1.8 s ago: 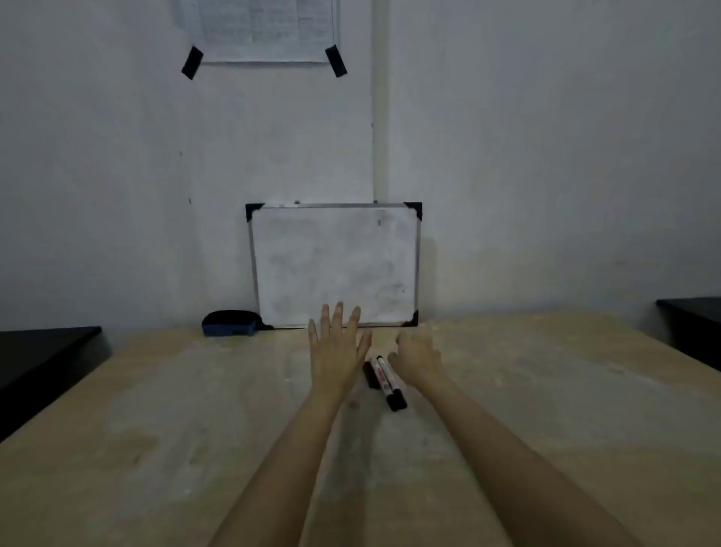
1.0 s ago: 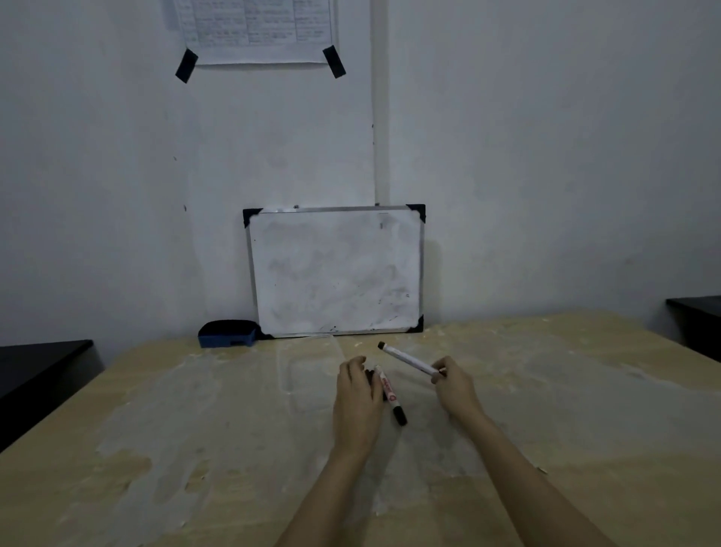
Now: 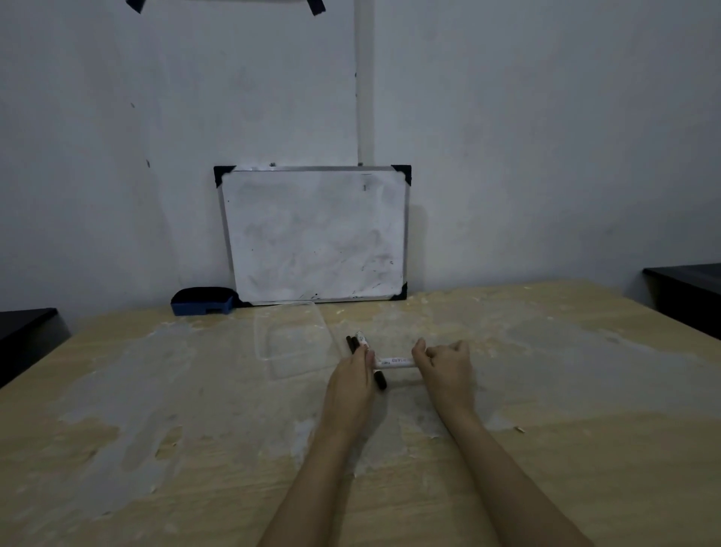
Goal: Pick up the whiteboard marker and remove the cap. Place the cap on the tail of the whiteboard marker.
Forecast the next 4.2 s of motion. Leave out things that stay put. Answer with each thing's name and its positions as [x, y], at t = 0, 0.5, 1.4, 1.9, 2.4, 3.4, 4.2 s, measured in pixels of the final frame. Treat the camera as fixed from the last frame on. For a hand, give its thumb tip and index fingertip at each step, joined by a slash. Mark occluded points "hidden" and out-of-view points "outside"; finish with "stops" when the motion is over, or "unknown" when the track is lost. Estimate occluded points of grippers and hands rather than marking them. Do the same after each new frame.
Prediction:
white marker with black cap: [401, 362] [419, 335] [397, 331] [417, 330] [418, 356] [415, 356] [431, 351]
black marker end plug: [352, 363] [338, 368] [336, 379] [336, 379] [336, 379] hidden hidden
dark ink cartridge: hidden hidden hidden [368, 373] [300, 319] [297, 353] [297, 353]
black ink cartridge: [351, 344] [351, 344] [351, 344] [351, 344] [351, 344] hidden [375, 335]
left hand: [369, 348]/[376, 366] [342, 363]/[336, 371] [370, 361]/[380, 362] [367, 371]/[377, 370] [290, 318]/[286, 324] [352, 353]/[351, 354] [353, 349]/[359, 335]
right hand: [414, 337]/[412, 366] [433, 333]/[427, 352] [395, 315]/[419, 289] [425, 312]/[447, 295] [426, 342]/[447, 345] [424, 341]/[444, 345] [442, 338]/[458, 341]

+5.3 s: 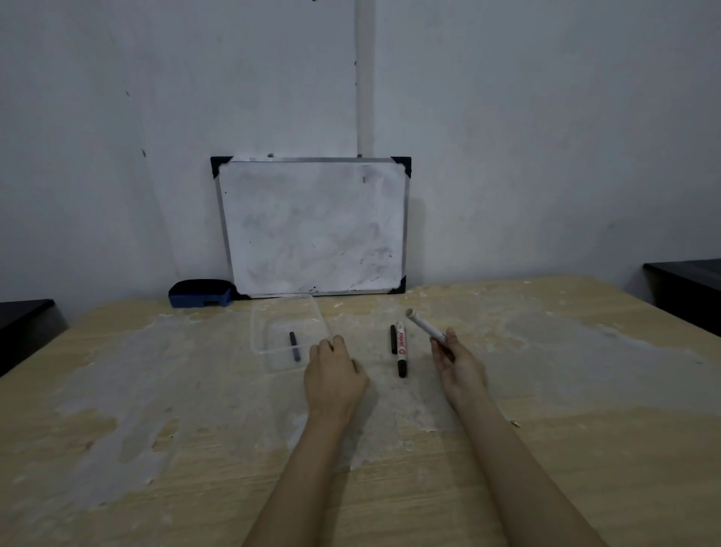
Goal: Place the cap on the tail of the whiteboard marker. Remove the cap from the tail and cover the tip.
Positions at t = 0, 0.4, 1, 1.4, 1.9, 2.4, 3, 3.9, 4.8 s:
white marker with black cap: [431, 332] [420, 348] [412, 350] [407, 356] [405, 357] [364, 351] stops
white marker with red label: [401, 350] [401, 350] [401, 350] [401, 350] [401, 350] [401, 350] [416, 346] [405, 365] [394, 360]
black marker end plug: hidden [357, 363] [365, 358] [363, 361] [364, 364] [362, 333] stops
white marker end plug: [400, 324] [400, 324] [400, 324] [400, 324] [400, 324] [400, 324] [393, 332] hidden [357, 366]
left hand: [351, 352]/[341, 345] [362, 359]/[360, 349] [367, 358]/[366, 350] [362, 364]/[366, 358] [360, 364]/[365, 362] [337, 342]/[347, 346] [345, 343]/[355, 343] [376, 345]/[373, 364] [348, 358]/[357, 376]
right hand: [445, 332]/[441, 335] [430, 338]/[444, 332] [421, 335]/[437, 329] [419, 338]/[434, 339] [415, 340]/[429, 342] [364, 356]/[362, 348] [428, 355]/[426, 354] [417, 344]/[437, 377] [414, 322]/[423, 350]

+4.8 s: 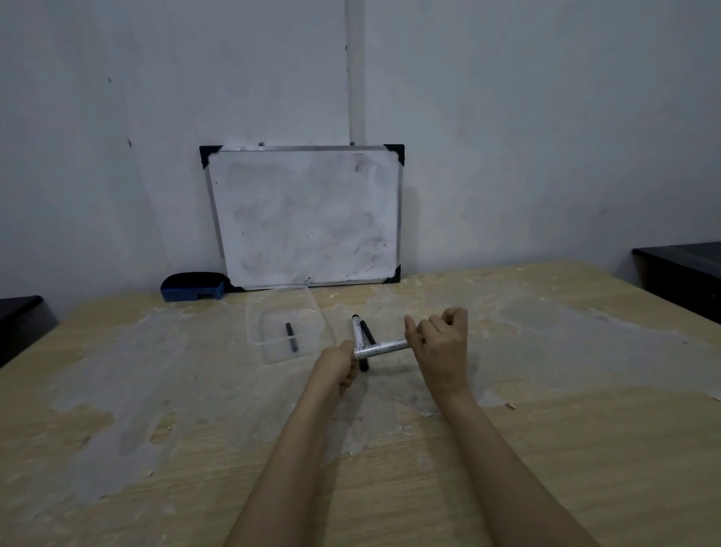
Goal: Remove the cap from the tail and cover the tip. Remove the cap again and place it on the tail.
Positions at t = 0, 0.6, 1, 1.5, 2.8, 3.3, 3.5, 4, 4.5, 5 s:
white marker with red label: [392, 346] [397, 350] [407, 330] [398, 333] [414, 316] [416, 331] [431, 332] [430, 336] [439, 334] [421, 330]
white marker end plug: [355, 354] hidden hidden hidden [349, 376] [349, 376] hidden hidden hidden hidden
dark ink cartridge: hidden hidden hidden hidden [332, 315] [310, 333] [301, 340] stops
black ink cartridge: [368, 334] [368, 334] [368, 334] [368, 334] [368, 334] [368, 334] [365, 328] [356, 316] [379, 326] [372, 325]
left hand: [346, 347]/[355, 363] [354, 325]/[356, 354] [341, 340]/[333, 344] [339, 322]/[328, 318] [317, 323]/[320, 317] [318, 295]/[310, 295] [357, 322]/[359, 313] [372, 333]/[365, 329] [358, 331]/[366, 322] [367, 322]/[369, 307]
right hand: [410, 309]/[420, 336] [415, 325]/[422, 365] [425, 320]/[418, 339] [410, 333]/[412, 340] [428, 308]/[450, 306] [426, 323]/[445, 329] [445, 327]/[470, 334] [442, 329]/[468, 334] [454, 326]/[479, 332] [436, 323]/[454, 321]

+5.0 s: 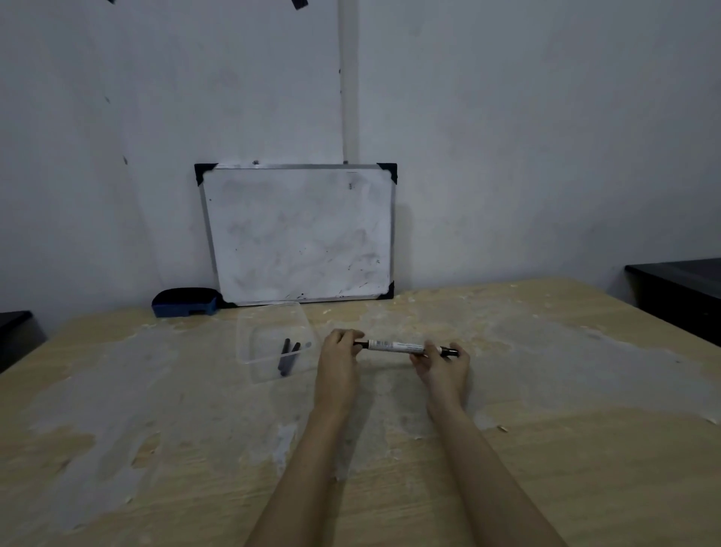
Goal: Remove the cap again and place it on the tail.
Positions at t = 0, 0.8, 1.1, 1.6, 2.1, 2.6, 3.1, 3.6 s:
white marker with red label: [412, 348] [409, 348] [400, 359] [395, 360] [388, 363] [386, 368] [399, 333] [350, 354]
white marker end plug: hidden [334, 392] [331, 378] [346, 366] [344, 368] [347, 376] [372, 319] [339, 335]
left hand: [357, 340]/[360, 325] [341, 388]/[335, 385] [347, 376]/[351, 374] [346, 373]/[345, 358] [340, 371]/[348, 363] [342, 378]/[353, 373] [329, 359]/[332, 357] [335, 364]/[340, 365]
right hand: [427, 342]/[445, 339] [423, 342]/[436, 339] [410, 345]/[429, 334] [407, 346]/[422, 342] [404, 346]/[419, 347] [400, 350]/[417, 349] [409, 336]/[418, 344] [350, 362]/[358, 337]

